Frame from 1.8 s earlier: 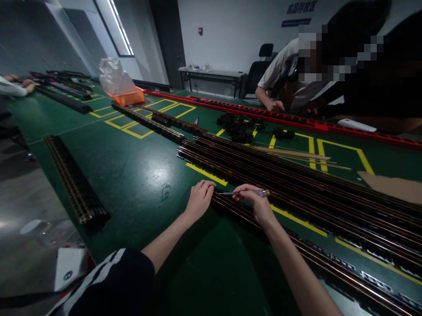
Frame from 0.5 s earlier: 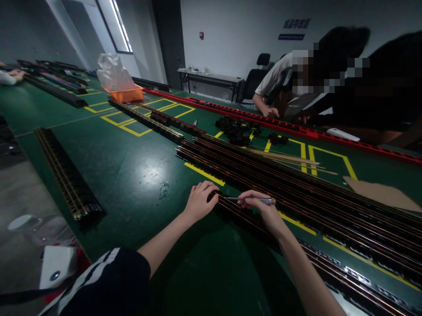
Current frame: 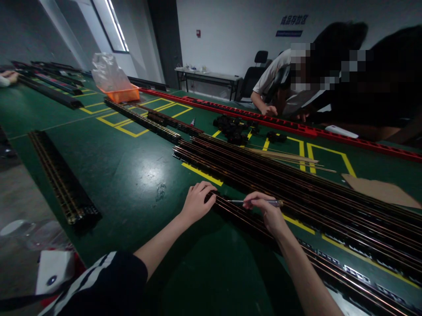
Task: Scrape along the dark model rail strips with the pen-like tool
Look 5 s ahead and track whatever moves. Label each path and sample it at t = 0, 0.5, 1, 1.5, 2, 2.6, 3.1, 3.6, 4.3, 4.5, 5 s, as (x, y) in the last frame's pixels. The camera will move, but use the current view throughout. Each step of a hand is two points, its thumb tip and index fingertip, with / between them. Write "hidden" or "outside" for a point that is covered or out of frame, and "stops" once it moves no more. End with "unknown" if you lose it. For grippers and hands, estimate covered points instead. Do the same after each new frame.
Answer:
dark model rail strip: (309, 261) (308, 258) (308, 259) (308, 260) (303, 258) (294, 250) (287, 246) (286, 245) (285, 244) stops
left hand: (213, 193)/(216, 192) (214, 194)/(216, 192) (214, 194)/(216, 192) (220, 212)/(227, 198) (214, 203)/(225, 198) (209, 199)/(222, 193) (206, 197)/(219, 192) (206, 197)/(219, 192) (219, 207)/(226, 195) (218, 203)/(225, 195) (216, 202)/(224, 195)
right hand: (251, 201)/(245, 202) (256, 201)/(250, 203) (254, 200)/(248, 203) (254, 200)/(249, 203) (254, 202)/(248, 205) (252, 204)/(246, 206) (255, 204)/(249, 205) stops

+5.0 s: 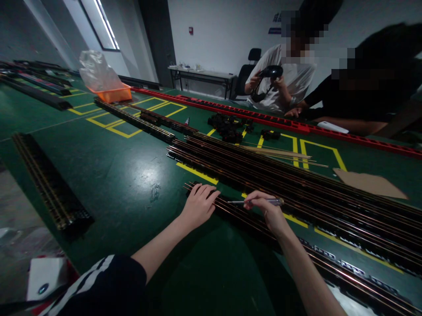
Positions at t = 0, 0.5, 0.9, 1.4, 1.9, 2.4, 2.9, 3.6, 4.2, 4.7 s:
pen-like metal tool: (256, 201) (254, 201) (256, 201) (260, 202) (263, 202) (263, 202) (262, 202) (252, 202) (258, 202) (267, 206)
dark model rail strip: (277, 238) (272, 234) (266, 231) (264, 229) (264, 229) (264, 230) (262, 230) (255, 222) stops
left hand: (212, 201)/(219, 193) (208, 199)/(217, 192) (204, 197)/(215, 189) (201, 195)/(214, 189) (202, 198)/(216, 190) (218, 207)/(219, 193) (216, 203)/(219, 193) (208, 198)/(216, 190) stops
right hand: (251, 200)/(245, 202) (250, 200)/(243, 202) (252, 201)/(245, 203) (256, 200)/(250, 202) (259, 200)/(253, 203) (259, 200)/(253, 203) (258, 202)/(252, 204) (246, 202)/(240, 203) (254, 201)/(248, 203) (262, 203)/(258, 208)

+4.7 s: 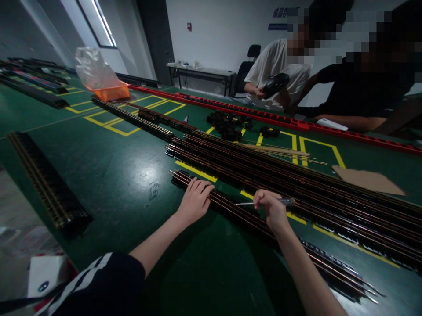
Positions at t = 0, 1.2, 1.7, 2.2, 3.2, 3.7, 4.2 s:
dark model rail strip: (253, 220) (244, 216) (243, 215) (242, 215) (235, 211) stops
left hand: (207, 196)/(215, 189) (199, 193)/(212, 186) (199, 193)/(213, 187) (214, 202)/(217, 187) (206, 195)/(214, 187) stops
right hand: (260, 200)/(256, 205) (252, 199)/(250, 198) (250, 193)/(251, 203) (250, 193)/(252, 202) (251, 196)/(252, 204) (260, 197)/(262, 203) (262, 197)/(266, 204)

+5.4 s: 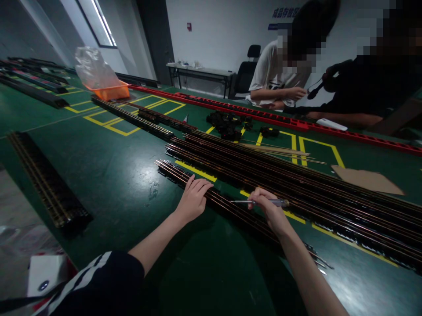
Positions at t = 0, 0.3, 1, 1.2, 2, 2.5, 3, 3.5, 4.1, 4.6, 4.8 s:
pen-like metal tool: (260, 202) (259, 202) (256, 201) (255, 201) (260, 200) (267, 203) (273, 204) (269, 202) (257, 202) stops
dark model rail strip: (228, 207) (227, 207) (224, 203) (222, 202) (222, 203) (222, 203) (222, 202) (219, 201) (212, 196) stops
left hand: (201, 195)/(214, 187) (214, 202)/(218, 189) (210, 197)/(214, 186) (209, 197)/(213, 185) (210, 197)/(214, 186) (209, 197)/(214, 186) (210, 197)/(214, 186) (207, 195)/(214, 187) (199, 192)/(210, 185) (198, 193)/(212, 186) (205, 200)/(216, 189)
right hand: (252, 195)/(254, 204) (251, 195)/(253, 204) (246, 196)/(248, 203) (246, 196)/(247, 203) (253, 194)/(255, 202) (259, 196)/(262, 203) (266, 198)/(270, 204) (261, 196)/(264, 204) (248, 195)/(250, 204) stops

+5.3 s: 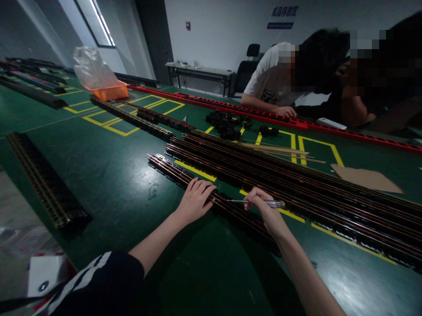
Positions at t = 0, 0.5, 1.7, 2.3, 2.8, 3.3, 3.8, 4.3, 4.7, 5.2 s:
pen-like metal tool: (256, 202) (255, 201) (275, 203) (272, 203) (266, 203) (266, 203) (266, 203) (261, 201) (267, 201) (273, 201)
dark model rail strip: (212, 197) (210, 195) (209, 195) (208, 194) (204, 190) (203, 190) (202, 190) (196, 187) stops
left hand: (212, 198)/(216, 189) (211, 196)/(215, 187) (211, 197)/(215, 187) (209, 195)/(214, 185) (204, 192)/(210, 182) (214, 201)/(218, 187) (222, 206)/(216, 189) (214, 196)/(212, 185) (212, 195)/(212, 184) unknown
right hand: (247, 196)/(249, 204) (247, 195)/(249, 203) (266, 198)/(272, 204) (264, 198)/(267, 204) (257, 196)/(261, 204) (256, 196)/(261, 204) (256, 196)/(259, 205) (252, 195)/(253, 203) (258, 195)/(259, 203) (266, 196)/(270, 203)

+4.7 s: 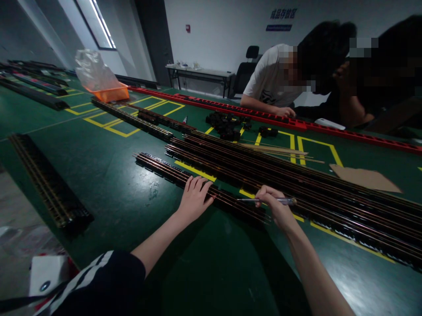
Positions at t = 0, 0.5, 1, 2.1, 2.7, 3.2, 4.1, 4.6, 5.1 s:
pen-like metal tool: (266, 200) (272, 200) (274, 198) (271, 194) (272, 194) (267, 194) (275, 197) stops
right hand: (257, 194)/(259, 202) (266, 195)/(269, 202) (260, 191)/(264, 200) (263, 185)/(260, 197) (264, 185)/(260, 197) (258, 186)/(255, 198) (267, 185)/(265, 198) stops

